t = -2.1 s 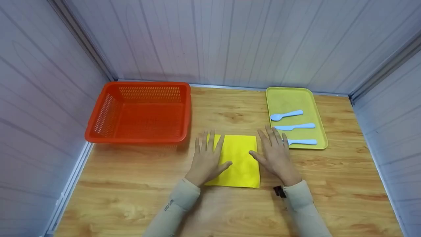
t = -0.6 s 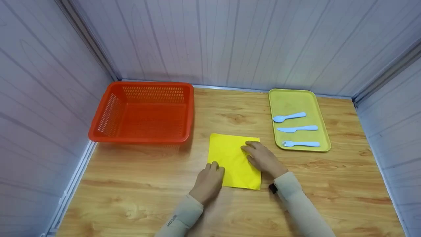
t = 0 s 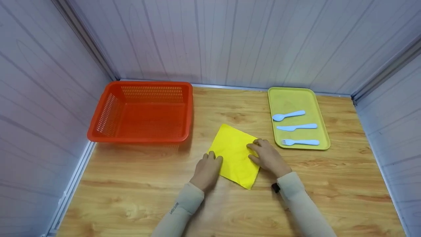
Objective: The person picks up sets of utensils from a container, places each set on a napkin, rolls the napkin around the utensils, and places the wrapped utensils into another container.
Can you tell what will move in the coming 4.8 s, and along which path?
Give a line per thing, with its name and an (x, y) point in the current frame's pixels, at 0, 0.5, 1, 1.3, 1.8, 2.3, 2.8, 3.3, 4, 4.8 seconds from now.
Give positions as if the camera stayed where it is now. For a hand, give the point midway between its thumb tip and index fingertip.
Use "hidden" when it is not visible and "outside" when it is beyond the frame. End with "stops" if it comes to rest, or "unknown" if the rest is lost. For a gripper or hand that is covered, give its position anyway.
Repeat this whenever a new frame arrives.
pale blue plastic fork: (301, 142) (301, 142) (301, 142) (301, 142) (301, 142) (301, 142) (300, 142) (300, 142) (275, 125) (237, 131)
left hand: (214, 162) (216, 155) (217, 152) (215, 154) (234, 147) (268, 146) (275, 148) (276, 149) (237, 145) (221, 151)
right hand: (246, 150) (249, 151) (249, 152) (249, 152) (266, 142) (292, 139) (296, 141) (296, 141) (274, 128) (236, 129)

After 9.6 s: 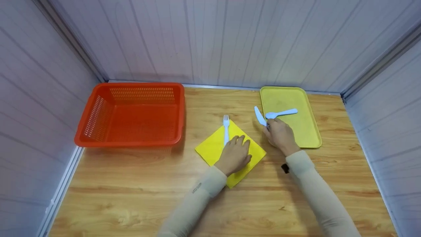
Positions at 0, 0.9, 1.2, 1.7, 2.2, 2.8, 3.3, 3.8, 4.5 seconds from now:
pale blue plastic knife: (265, 124) (235, 132) (234, 132) stops
pale blue plastic spoon: (282, 113) (282, 113) (282, 113) (282, 113) (282, 113) (282, 113) (279, 114) (279, 114) (275, 107)
left hand: (247, 147) (217, 155) (218, 155) (218, 155) (218, 154) (247, 146) (269, 149) (269, 151) (261, 149)
right hand: (265, 126) (234, 133) (232, 132) (231, 129) (230, 129) (262, 111) (278, 110) (277, 112) (275, 108)

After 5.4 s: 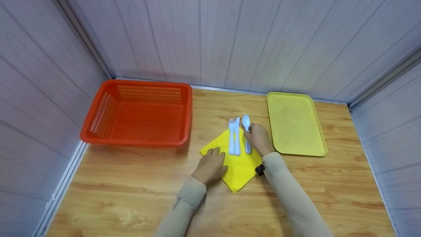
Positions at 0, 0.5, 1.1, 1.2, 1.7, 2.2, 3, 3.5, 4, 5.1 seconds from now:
yellow napkin: (236, 157) (236, 157) (236, 157) (236, 157) (236, 157) (236, 157) (235, 157) (236, 157) (236, 157) (236, 146)
left hand: (222, 159) (221, 161) (222, 161) (222, 161) (226, 170) (225, 177) (221, 177) (220, 174) (215, 162) (218, 147)
right hand: (244, 131) (241, 134) (241, 133) (241, 133) (250, 150) (253, 169) (245, 176) (245, 173) (246, 166) (251, 148)

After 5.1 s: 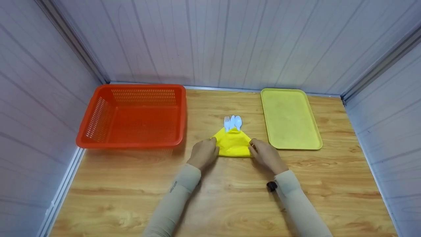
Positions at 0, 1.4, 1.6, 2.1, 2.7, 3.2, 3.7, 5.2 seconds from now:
left hand: (214, 146) (236, 154) stops
right hand: (247, 145) (247, 145) (247, 145) (245, 145) (244, 145) (247, 143) (249, 145) (238, 143)

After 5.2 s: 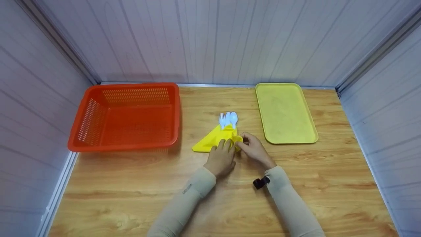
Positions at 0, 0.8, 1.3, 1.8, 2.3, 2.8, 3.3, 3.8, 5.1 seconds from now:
left hand: (232, 152) (229, 154) (228, 156) (223, 159) (222, 156) (200, 144) (202, 148) (213, 146) (227, 147)
right hand: (234, 140) (230, 142) (229, 143) (226, 144) (223, 144) (221, 145) (221, 145) (221, 145) (230, 140)

